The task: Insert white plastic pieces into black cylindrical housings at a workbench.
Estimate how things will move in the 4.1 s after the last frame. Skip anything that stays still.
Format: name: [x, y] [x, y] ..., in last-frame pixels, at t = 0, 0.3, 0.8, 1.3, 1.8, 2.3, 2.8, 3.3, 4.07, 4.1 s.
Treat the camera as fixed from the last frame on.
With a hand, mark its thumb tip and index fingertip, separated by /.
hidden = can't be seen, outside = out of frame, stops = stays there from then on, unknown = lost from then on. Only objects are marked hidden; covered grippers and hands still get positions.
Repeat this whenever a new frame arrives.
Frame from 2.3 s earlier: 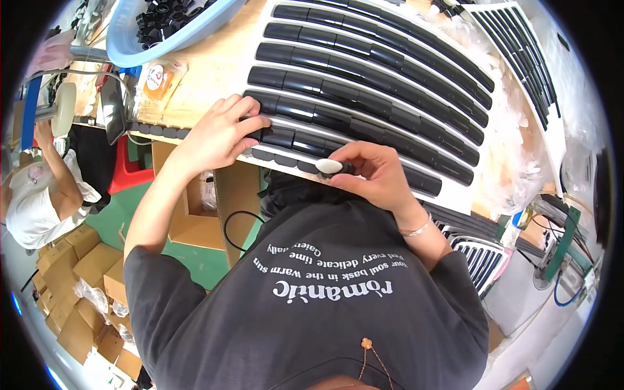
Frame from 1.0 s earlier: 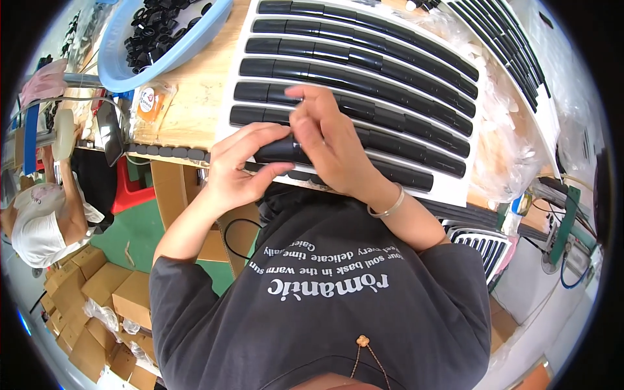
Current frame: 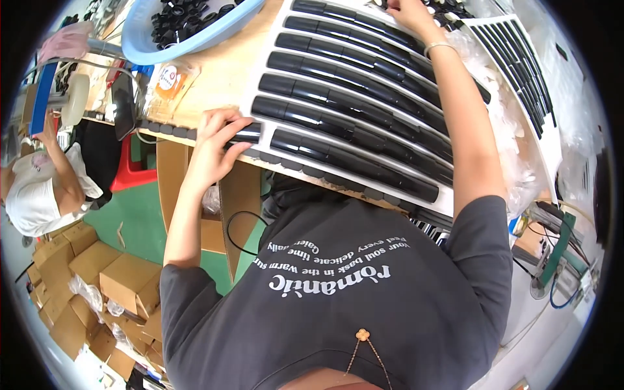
black cylindrical housing: [241, 132] [261, 133] hidden hidden hidden hidden [266, 132] stops
black cylindrical housing: [286, 140] [286, 140] [296, 143] [289, 140] [313, 137] [320, 144] [345, 168] [324, 130] [356, 161] [356, 162]
white insert with black base: [256, 133] [276, 137] hidden hidden hidden hidden hidden hidden hidden hidden
white insert with black base: hidden hidden hidden [360, 120] [335, 142] [340, 146] [361, 174] [344, 123] [374, 163] [373, 164]
left hand: [244, 146]/[248, 121] [261, 149]/[270, 125] [280, 153]/[303, 145] [284, 155]/[295, 140] [307, 153]/[327, 114] [312, 162]/[331, 131] [340, 181]/[359, 152] [321, 145]/[332, 109] [351, 180]/[368, 143] [352, 178]/[368, 142]
right hand: [391, 10]/[391, 6] [376, 8]/[383, 3] [384, 4]/outside [367, 134]/[374, 112] [336, 161]/[344, 136] [338, 162]/[339, 134] [367, 105]/[317, 100] [343, 130]/[336, 109] [391, 97]/[327, 99] [391, 98]/[328, 99]

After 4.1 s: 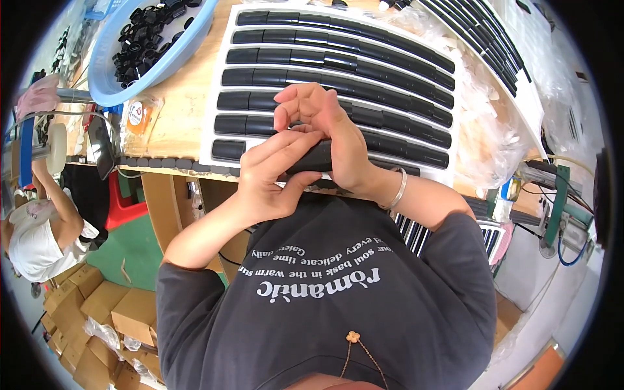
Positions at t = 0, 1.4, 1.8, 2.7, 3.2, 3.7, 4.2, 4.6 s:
black cylindrical housing: [310, 159] hidden hidden hidden [261, 152] stops
black cylindrical housing: hidden [298, 157] [297, 154] [314, 153] [331, 174] [265, 143] [294, 156] hidden
white insert with black base: hidden [346, 117] [320, 158] [329, 152] [347, 179] [279, 142] hidden hidden
left hand: [314, 176]/[319, 137] [289, 169]/[304, 160] [292, 168]/[309, 141] [313, 169]/[328, 132] [329, 187]/[343, 160] [267, 155]/[273, 126] [296, 172]/[307, 153] [319, 179]/[339, 167]
right hand: [328, 88]/[272, 105] [353, 124]/[352, 102] [325, 171]/[334, 154] [326, 164]/[332, 149] [368, 124]/[328, 106] outside outside [374, 118]/[369, 99]

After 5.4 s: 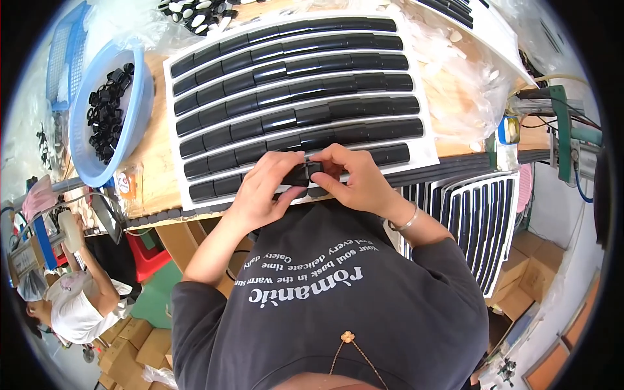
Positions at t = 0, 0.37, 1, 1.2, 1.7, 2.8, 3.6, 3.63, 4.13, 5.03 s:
black cylindrical housing: [294, 175] [292, 175] [307, 191] [267, 170] [293, 171] hidden hidden hidden hidden hidden
black cylindrical housing: [326, 166] [326, 166] [326, 166] [326, 166] [326, 166] [320, 169] [324, 179] [327, 180] [334, 182] [313, 168]
white insert with black base: [313, 172] [309, 168] [290, 167] [285, 166] [309, 169] hidden hidden hidden hidden hidden
white insert with black base: hidden hidden hidden hidden hidden [344, 164] [346, 178] [348, 179] [353, 185] hidden
left hand: [296, 185]/[300, 153] [297, 186]/[300, 158] [317, 201]/[314, 172] [275, 182]/[272, 155] [299, 184]/[301, 159] [320, 182]/[329, 149] [327, 194]/[333, 164] [329, 195]/[336, 165] [339, 199]/[346, 169] [323, 182]/[328, 157]
right hand: [317, 179]/[314, 164] [309, 179]/[308, 162] [305, 136]/[268, 120] [266, 28]/[262, 27] outside [349, 173]/[343, 149] [344, 144]/[318, 137] [352, 133]/[313, 130] [349, 117]/[294, 117] outside

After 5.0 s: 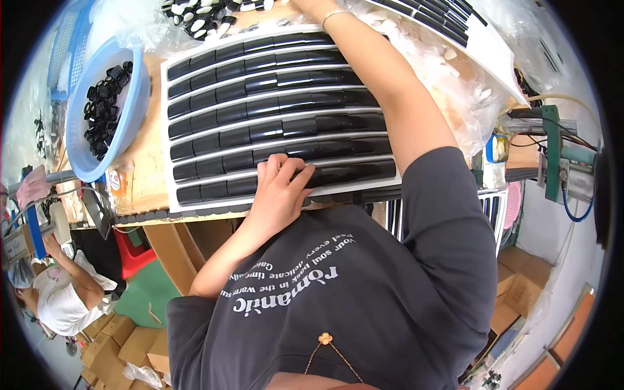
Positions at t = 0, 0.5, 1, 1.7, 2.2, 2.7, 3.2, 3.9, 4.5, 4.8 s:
black cylindrical housing: [331, 175] [347, 173] [343, 176] [327, 167] [347, 188] [318, 167] [337, 183] [299, 173] [346, 170] hidden
black cylindrical housing: [359, 173] [359, 173] [359, 173] [359, 173] [359, 173] [359, 173] [359, 173] [359, 173] [359, 173] [375, 168]
white insert with black base: hidden hidden [353, 162] [337, 154] [334, 153] [332, 153] [350, 179] [316, 170] hidden hidden
left hand: [306, 193]/[313, 169] [335, 189]/[351, 175] [333, 185]/[344, 155] [322, 173]/[327, 145] [332, 197]/[351, 168] [315, 172]/[323, 145] [329, 191]/[340, 160] [302, 183]/[304, 154] [339, 184]/[348, 160] [359, 184]/[380, 167]
right hand: outside [370, 15]/outside [359, 165]/[366, 161] [335, 164]/[342, 165] [342, 130]/[306, 128] [332, 157]/[324, 134] [356, 112]/[305, 108] outside outside [431, 116]/[433, 112]

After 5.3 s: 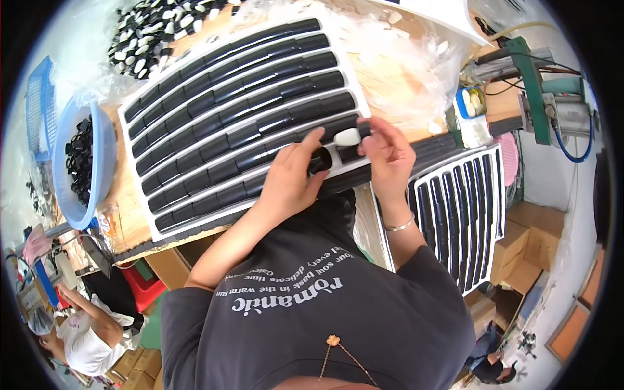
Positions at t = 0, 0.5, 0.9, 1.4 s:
black cylindrical housing: [317, 161] [306, 164] [313, 168] [334, 174]
white insert with black base: [353, 136] [328, 153] [331, 166] hidden
left hand: [321, 174]/[321, 132] [313, 176]/[314, 144] [314, 184]/[320, 150] [326, 191]/[334, 159]
right hand: [366, 140]/[371, 119] [324, 165]/[326, 142] [349, 135]/[325, 114] [339, 122]/[312, 119]

